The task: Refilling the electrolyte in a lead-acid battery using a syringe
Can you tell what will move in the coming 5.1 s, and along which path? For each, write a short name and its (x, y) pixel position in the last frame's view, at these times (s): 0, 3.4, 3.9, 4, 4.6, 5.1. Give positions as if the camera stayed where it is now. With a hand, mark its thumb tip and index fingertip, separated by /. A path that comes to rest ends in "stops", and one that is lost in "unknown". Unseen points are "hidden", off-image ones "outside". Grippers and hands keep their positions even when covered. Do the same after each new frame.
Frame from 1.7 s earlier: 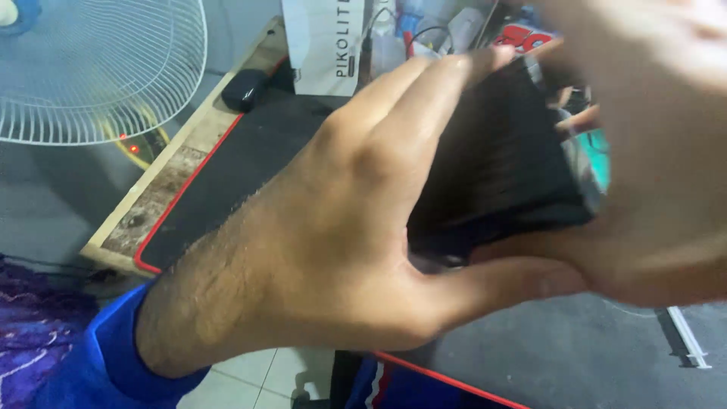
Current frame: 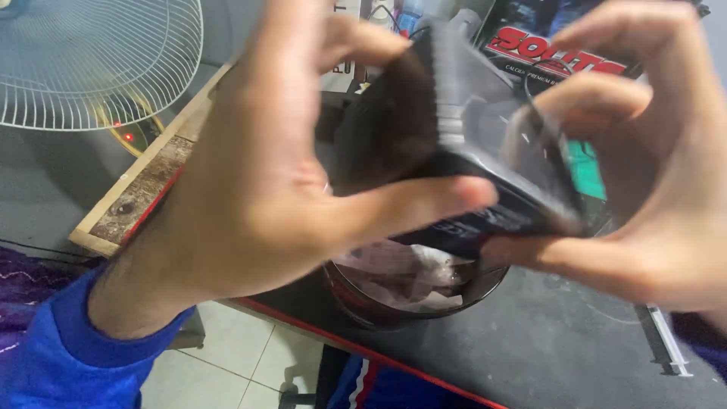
black lead-acid battery with open cells: (460, 142) (430, 177) (448, 167) (489, 169) outside (633, 350)
left hand: (423, 197)/(378, 51) (431, 223)/(381, 102) unknown
right hand: (483, 266)/(555, 62) (481, 243)/(528, 137) (502, 243)/(595, 118) (510, 245)/(640, 106) outside (615, 399)/(663, 336)

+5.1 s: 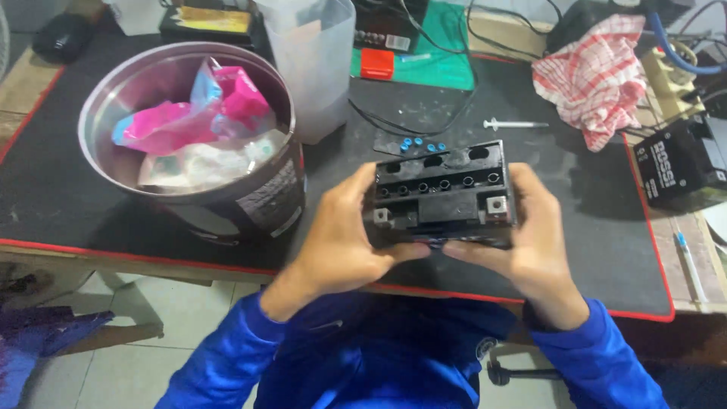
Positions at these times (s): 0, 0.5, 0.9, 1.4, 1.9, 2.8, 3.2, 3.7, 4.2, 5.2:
black lead-acid battery with open cells: (441, 199) (452, 213) (449, 211) (420, 222) (413, 223) (401, 219) (398, 215) stops
larger syringe with blue needle hub: (509, 195) (509, 195) (518, 188) (541, 189) (632, 161) (420, 149) (409, 151) (387, 172) (382, 184) (381, 184)
left hand: (430, 250)/(404, 172) (419, 255)/(405, 190) (417, 252)/(401, 178) (391, 267)/(379, 192) (389, 263)/(370, 191) (388, 261)/(366, 188) (389, 260)/(367, 186) (390, 270)/(352, 172) (342, 221)/(353, 179) (374, 196)/(369, 184)
right hand: (442, 247)/(477, 185) (505, 243)/(504, 177) (532, 210)/(523, 195) (571, 201)/(551, 196) (659, 194)/(651, 156) (423, 138)/(408, 149) (406, 140)/(396, 152) (386, 167)/(370, 179) (385, 168)/(367, 193) (485, 171)/(472, 113)

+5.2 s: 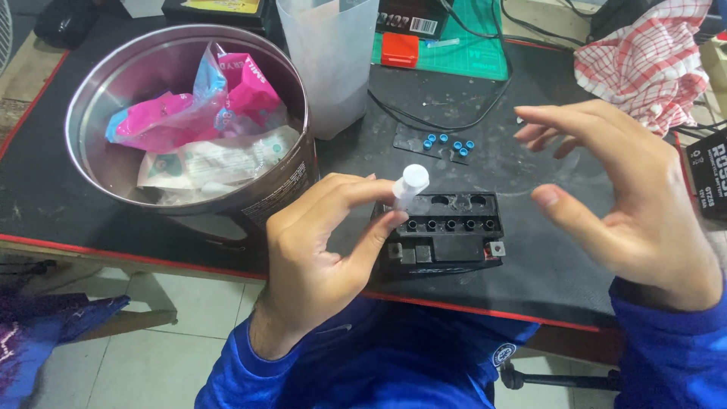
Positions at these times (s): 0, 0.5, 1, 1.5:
black lead-acid battery with open cells: (443, 233) (443, 233) (442, 227) (468, 220)
larger syringe with blue needle hub: (407, 193) (408, 194) (413, 191) (443, 169)
left hand: (400, 210)/(395, 196) (404, 210)/(393, 199) (402, 209)/(398, 197) (428, 192)/(426, 182)
right hand: (534, 184)/(521, 113) (474, 283)/(472, 178) (462, 280)/(467, 194) (478, 264)/(494, 187)

